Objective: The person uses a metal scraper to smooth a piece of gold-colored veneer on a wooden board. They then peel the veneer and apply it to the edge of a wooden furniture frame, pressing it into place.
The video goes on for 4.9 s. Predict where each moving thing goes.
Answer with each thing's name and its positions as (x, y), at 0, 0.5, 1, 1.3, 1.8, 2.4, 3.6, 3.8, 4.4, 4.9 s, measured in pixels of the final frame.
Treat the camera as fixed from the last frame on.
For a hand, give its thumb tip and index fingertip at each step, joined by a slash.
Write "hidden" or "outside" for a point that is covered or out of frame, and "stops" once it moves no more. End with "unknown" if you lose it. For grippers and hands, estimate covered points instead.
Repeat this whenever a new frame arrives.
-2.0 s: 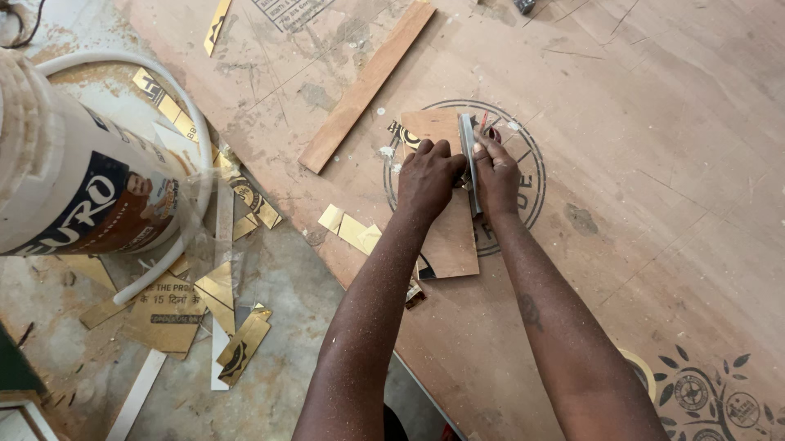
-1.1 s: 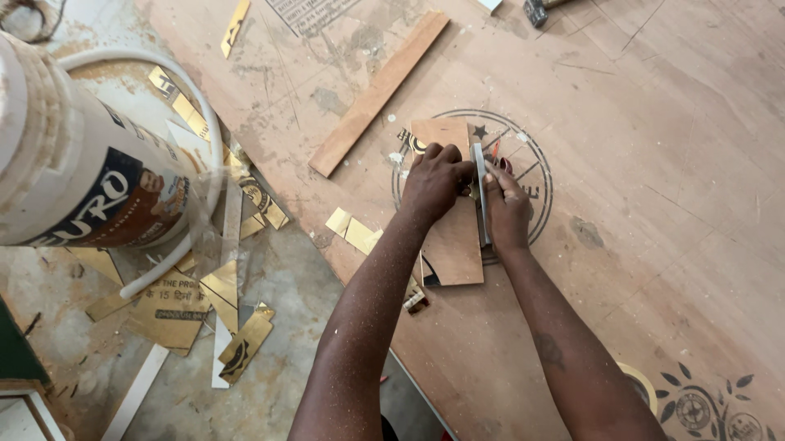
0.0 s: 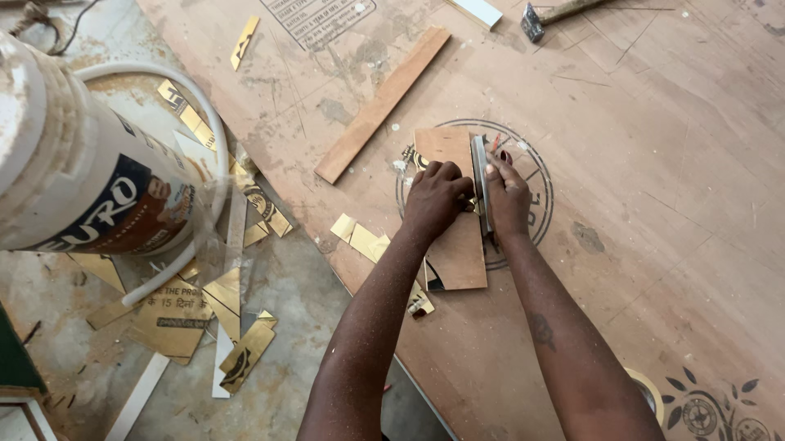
metal hand plane: (486, 184) (486, 183) (486, 185) (490, 202) (488, 196) (489, 188) (509, 283) (512, 275) (521, 265) (558, 295)
gold veneer strip with black print: (424, 164) (422, 165) (423, 165) (424, 160) (426, 163) (429, 161) (453, 225) (443, 221) (462, 226) (422, 204)
left hand: (470, 204)/(467, 195) (470, 201)/(469, 193) (467, 193)/(485, 181) (469, 191)/(485, 180) (472, 199)/(478, 186) (475, 196)/(485, 187) (465, 237)/(445, 207) (468, 243)/(456, 218) (462, 236)/(460, 219) (478, 241)/(480, 235)
right hand: (489, 167)/(490, 155) (488, 166)/(488, 155) (488, 168)/(486, 157) (492, 183)/(492, 172) (490, 180)/(488, 167) (491, 172)/(492, 159) (487, 244)/(506, 228) (508, 237)/(520, 235) (522, 248)/(532, 236) (561, 322)/(583, 325)

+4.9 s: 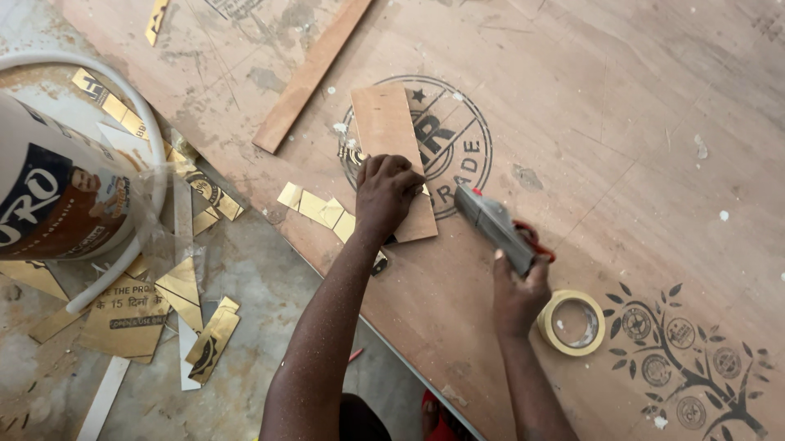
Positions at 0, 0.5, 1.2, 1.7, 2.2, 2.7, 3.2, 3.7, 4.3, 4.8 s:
metal hand plane: (498, 229) (476, 238) (437, 195) stops
gold veneer strip with black print: (361, 158) (356, 158) (383, 154) (381, 150) stops
left hand: (419, 188)/(420, 182) (411, 188)/(411, 187) (415, 183)/(400, 160) (419, 180)/(395, 154) (418, 183)/(400, 157) (416, 183)/(413, 173) stops
right hand: (503, 253)/(522, 252) (473, 276)/(497, 299) (431, 221)/(446, 172) (433, 218)/(445, 170) stops

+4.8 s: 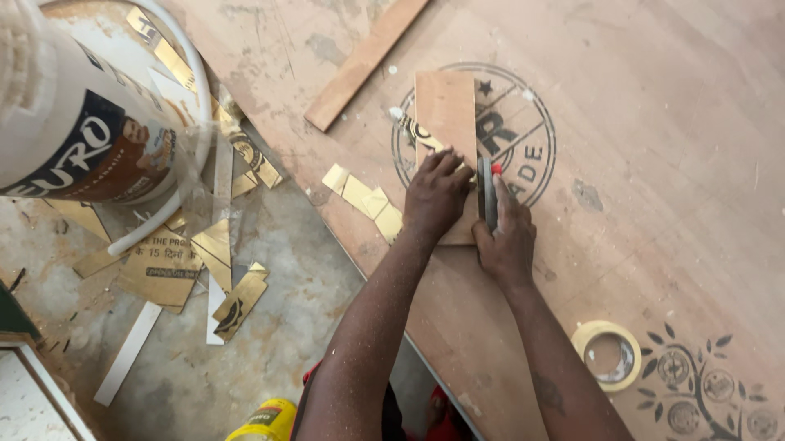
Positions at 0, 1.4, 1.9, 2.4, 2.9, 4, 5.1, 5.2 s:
metal hand plane: (489, 198) (489, 196) (490, 191) (492, 189) (490, 199) (491, 210) (530, 191) (527, 200)
right hand: (479, 222)/(500, 174) (479, 222)/(501, 172) (483, 215)/(503, 165) (482, 213)/(505, 166) (479, 220)/(503, 171) (480, 232)/(503, 181) (518, 236)/(533, 239) (524, 252)/(535, 250)

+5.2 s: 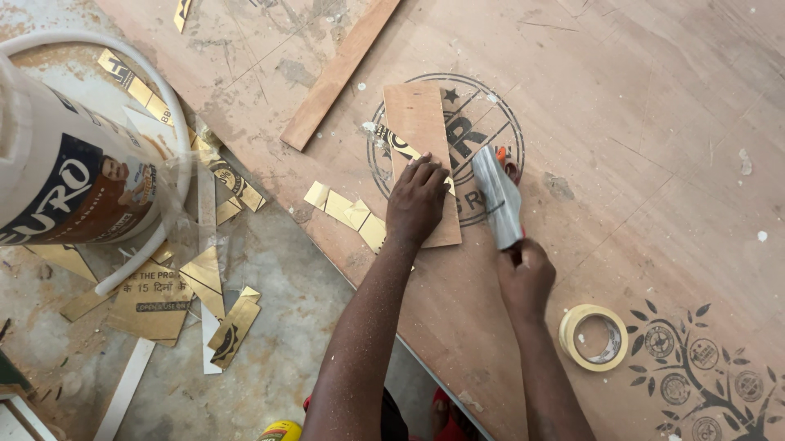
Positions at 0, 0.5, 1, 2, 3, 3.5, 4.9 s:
metal hand plane: (499, 197) (480, 178) (458, 164) (457, 159) (457, 157) (460, 164) (456, 153)
gold veneer strip with black print: (411, 153) (408, 151) (403, 146) (400, 143) (395, 143) stops
left hand: (447, 185)/(445, 174) (446, 184)/(439, 170) (440, 178)/(431, 163) (442, 184)/(441, 167) stops
right hand: (503, 247)/(513, 244) (486, 185)/(501, 171) (465, 162)/(463, 139) (466, 155)/(463, 136) (464, 149)/(461, 129) (469, 160)/(465, 141) (464, 148)/(460, 129)

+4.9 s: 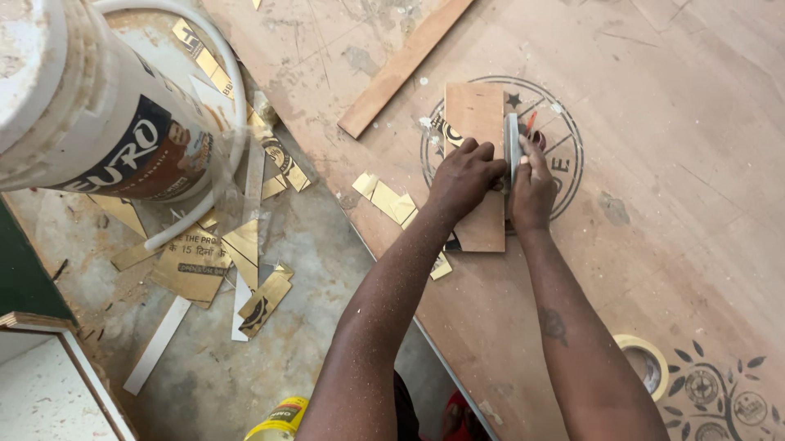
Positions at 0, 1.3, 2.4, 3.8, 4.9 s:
metal hand plane: (515, 160) (513, 165) (517, 172) (518, 186) (517, 171)
gold veneer strip with black print: (455, 138) (454, 138) (458, 139) (482, 156) (469, 148)
left hand: (496, 181)/(500, 174) (498, 181)/(498, 174) (498, 180)/(497, 177) (504, 176)/(503, 151) (495, 184)/(499, 174)
right hand: (525, 157)/(523, 137) (526, 165)/(523, 144) (529, 173)/(526, 152) (525, 198)/(525, 173) (529, 175)/(528, 153)

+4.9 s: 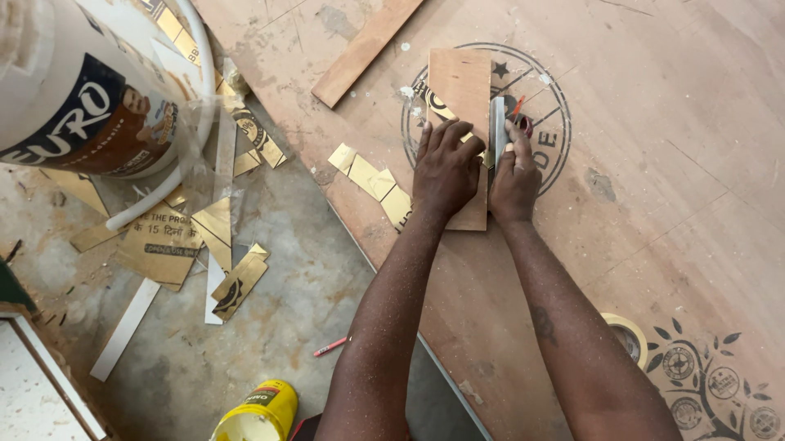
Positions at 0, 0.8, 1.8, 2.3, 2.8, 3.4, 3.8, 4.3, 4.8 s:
metal hand plane: (500, 143) (503, 179) (538, 197) (541, 217) (542, 189) stops
small rectangular plywood board: (457, 138) (461, 139) (502, 194) (505, 195) (502, 189) stops
gold veneer strip with black print: (449, 118) (457, 154) (493, 192) (499, 194) (504, 172) (490, 160) stops
left hand: (477, 157)/(481, 146) (479, 195)/(483, 179) (523, 207)/(512, 172) (513, 219)/(513, 192) (519, 195)/(519, 181) (524, 204)/(514, 189) (521, 204)/(529, 197) (521, 197)/(526, 197) (521, 195)/(527, 194)
right hand: (512, 148)/(512, 124) (512, 185)/(514, 159) (549, 197)/(552, 172) (551, 218)/(553, 195) (552, 189)/(555, 166) (552, 180)/(553, 158) stops

